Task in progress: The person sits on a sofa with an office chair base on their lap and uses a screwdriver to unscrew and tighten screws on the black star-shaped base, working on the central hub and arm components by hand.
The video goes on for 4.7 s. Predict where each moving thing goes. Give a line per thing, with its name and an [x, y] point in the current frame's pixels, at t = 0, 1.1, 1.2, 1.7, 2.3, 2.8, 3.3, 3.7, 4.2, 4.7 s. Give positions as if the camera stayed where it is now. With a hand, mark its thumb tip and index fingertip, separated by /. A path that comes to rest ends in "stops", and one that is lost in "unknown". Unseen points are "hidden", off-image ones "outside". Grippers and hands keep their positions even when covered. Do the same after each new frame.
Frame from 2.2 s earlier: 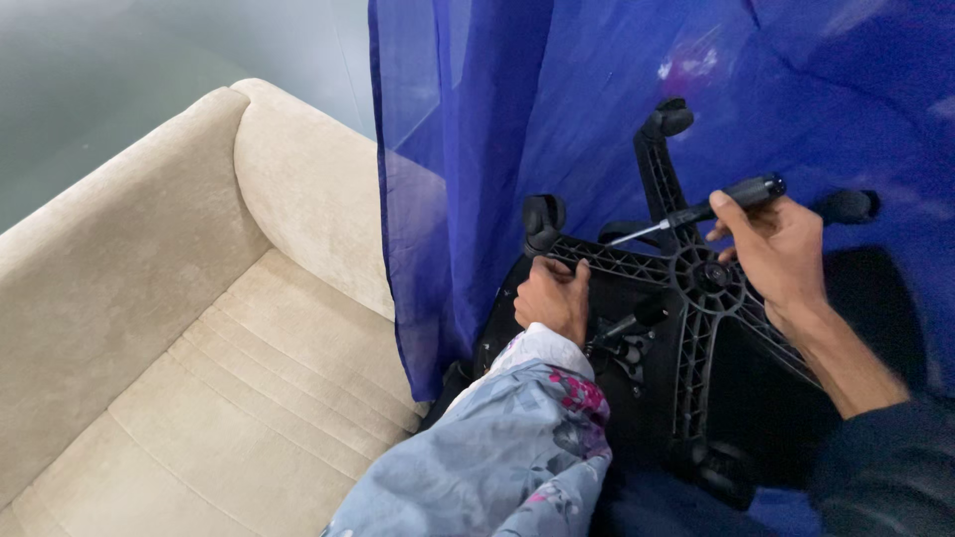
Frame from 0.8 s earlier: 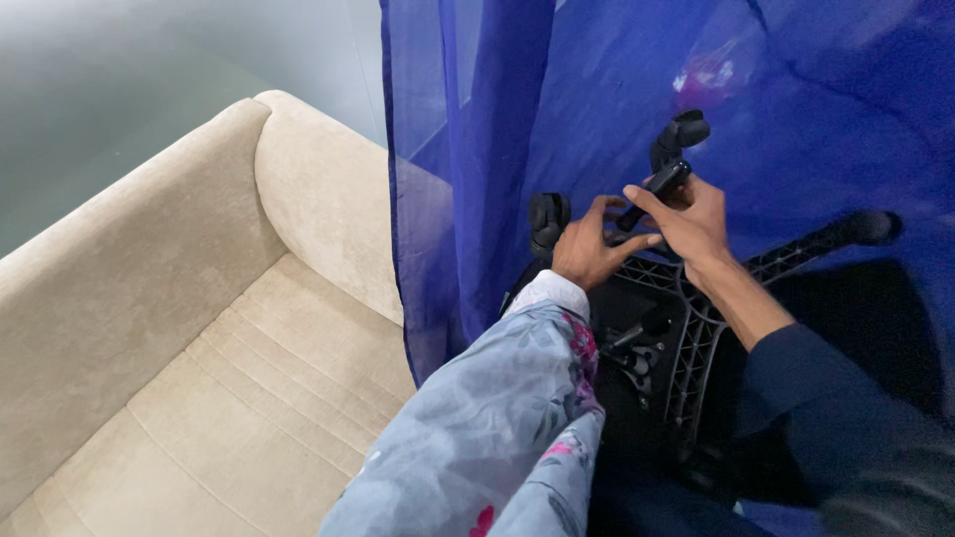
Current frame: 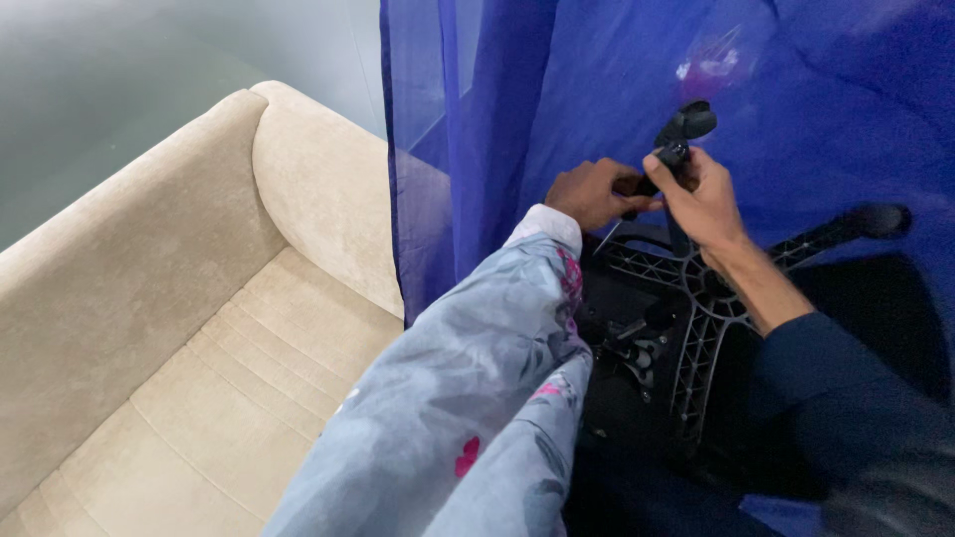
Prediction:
left hand: [663, 206]/[644, 188] [639, 214]/[631, 211] [645, 224]/[622, 205] [649, 227]/[617, 208] [648, 218]/[632, 215] [646, 223]/[628, 223] [648, 228]/[633, 219] [643, 232]/[633, 222] [645, 232]/[625, 237] [647, 237]/[626, 235]
right hand: [645, 159]/[650, 155] [655, 176]/[659, 142] [639, 178]/[650, 163] [643, 182]/[652, 184] [647, 182]/[653, 169] [655, 179]/[661, 153] [656, 181]/[666, 156] [665, 170]/[666, 152] [663, 184]/[670, 155] [660, 187]/[662, 166]

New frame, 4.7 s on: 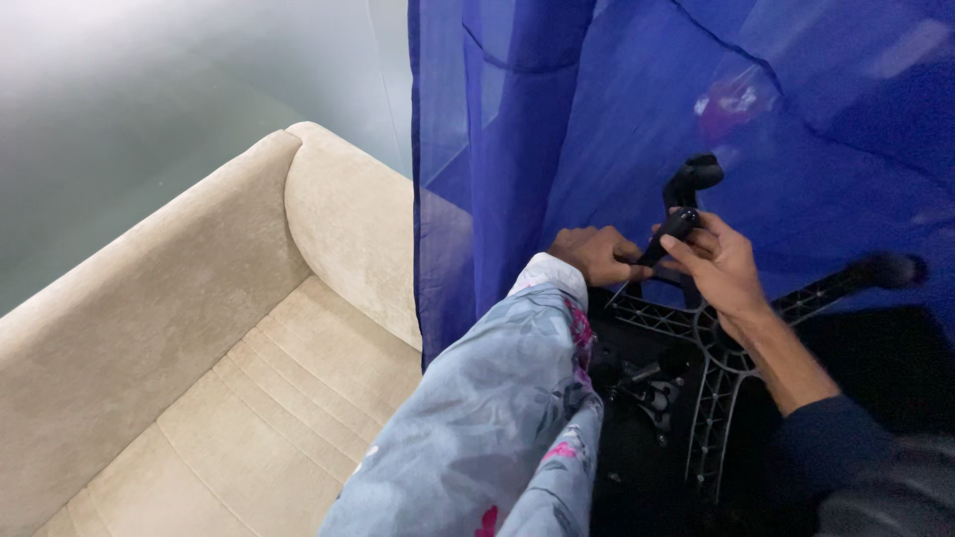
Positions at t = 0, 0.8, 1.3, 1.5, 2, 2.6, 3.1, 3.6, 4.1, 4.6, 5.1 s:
black-handled screwdriver: [657, 249] [665, 255] [659, 264] [665, 266] [659, 262] stops
left hand: [653, 277]/[634, 273] [666, 279]/[644, 266] [654, 289]/[646, 272] [663, 296]/[637, 273] [661, 291]/[632, 265] [660, 285]/[638, 269] [658, 293]/[623, 280] [660, 275]/[645, 263] [660, 273]/[647, 261] [661, 271]/[646, 261] [664, 285]/[643, 263]
right hand: [665, 233]/[667, 212] [676, 232]/[677, 214] [671, 246]/[682, 216] [669, 255]/[692, 247] [666, 245]/[687, 238] [652, 243]/[663, 230] [654, 247]/[667, 229] [659, 241]/[665, 226] [663, 244]/[667, 223] [668, 240]/[674, 224] [661, 246]/[674, 240]

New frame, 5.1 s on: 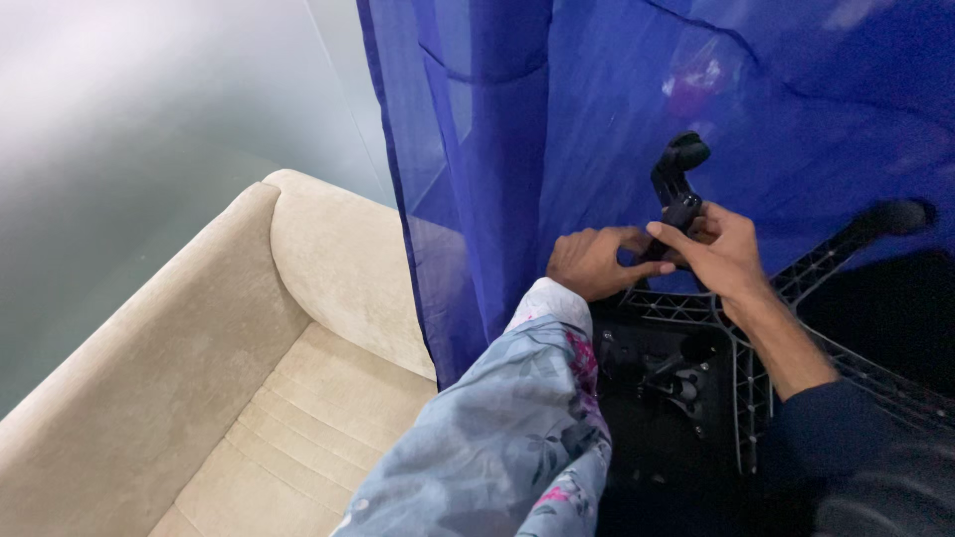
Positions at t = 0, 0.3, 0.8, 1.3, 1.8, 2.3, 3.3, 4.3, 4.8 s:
right hand: [657, 233]/[669, 225] [666, 227]/[669, 194] [659, 233]/[672, 221] [648, 231]/[664, 234] [646, 231]/[664, 217] [648, 224]/[651, 209] [640, 230]/[649, 225] [650, 223]/[650, 205] [652, 229]/[650, 202]

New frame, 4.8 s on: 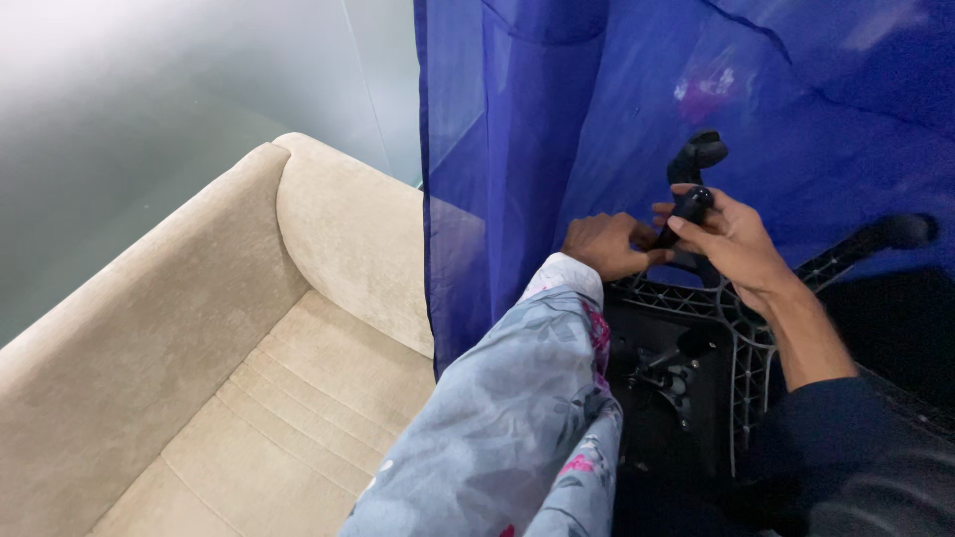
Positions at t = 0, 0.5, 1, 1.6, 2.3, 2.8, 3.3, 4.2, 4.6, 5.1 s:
black-handled screwdriver: [667, 236] [663, 242] [674, 249] stops
right hand: [673, 218]/[672, 191] [667, 230]/[670, 212] [677, 238]/[702, 216] [668, 235]/[682, 223] [670, 237]/[690, 227] [676, 237]/[699, 237] [666, 245]/[700, 252] [672, 241]/[696, 237] [666, 242]/[690, 238] [669, 234]/[686, 231]

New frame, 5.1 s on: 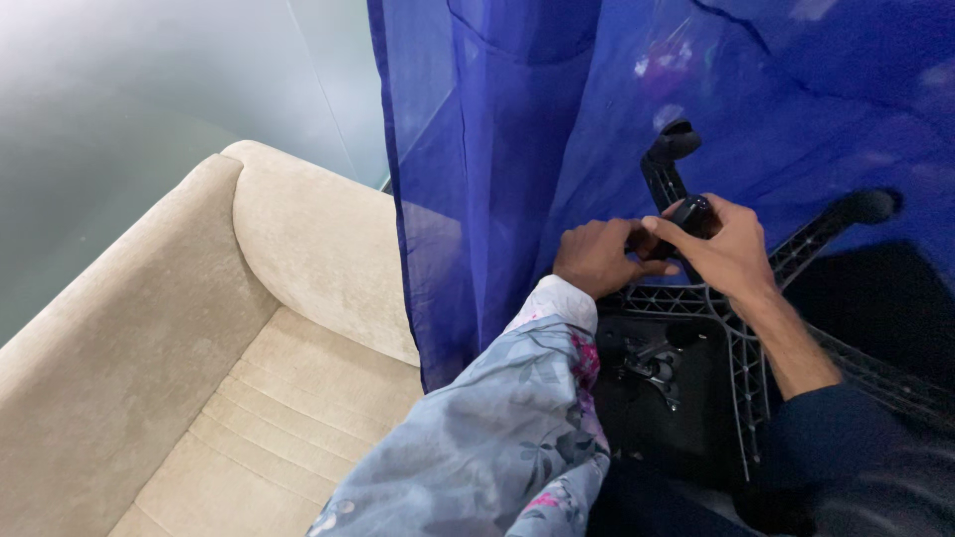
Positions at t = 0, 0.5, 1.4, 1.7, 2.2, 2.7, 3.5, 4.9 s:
right hand: [658, 228]/[673, 223] [659, 232]/[671, 221] [661, 233]/[671, 211] [661, 232]/[676, 212] [662, 231]/[677, 216] [663, 232]/[673, 211] [667, 230]/[681, 221] [673, 219]/[668, 187]

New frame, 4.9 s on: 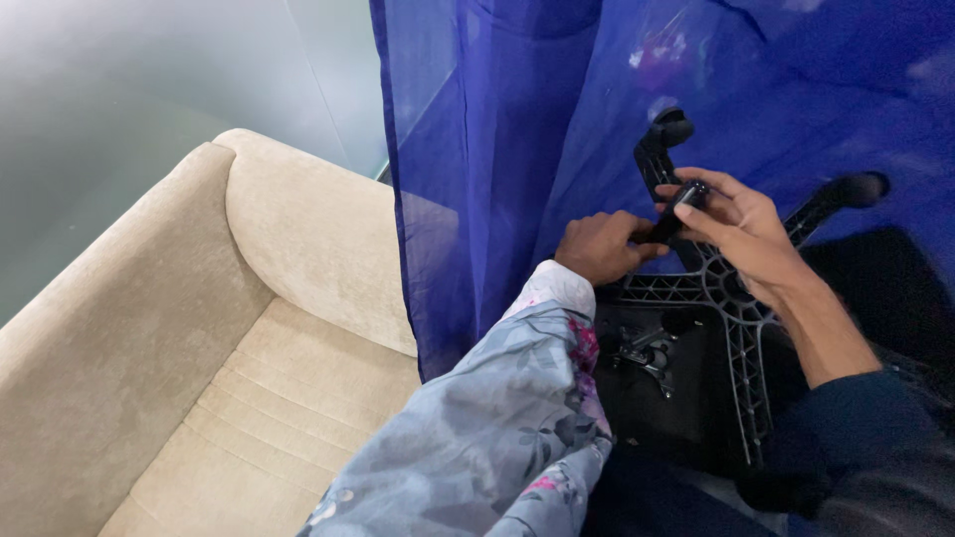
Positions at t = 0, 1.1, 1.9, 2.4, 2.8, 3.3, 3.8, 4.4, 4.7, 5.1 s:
right hand: [680, 207]/[674, 174] [664, 212]/[670, 204] [663, 217]/[680, 203] [662, 222]/[681, 216] [669, 218]/[677, 196] [661, 219]/[670, 209] [671, 221]/[670, 198] [679, 212]/[684, 181] [671, 216]/[684, 192] [684, 207]/[682, 180]

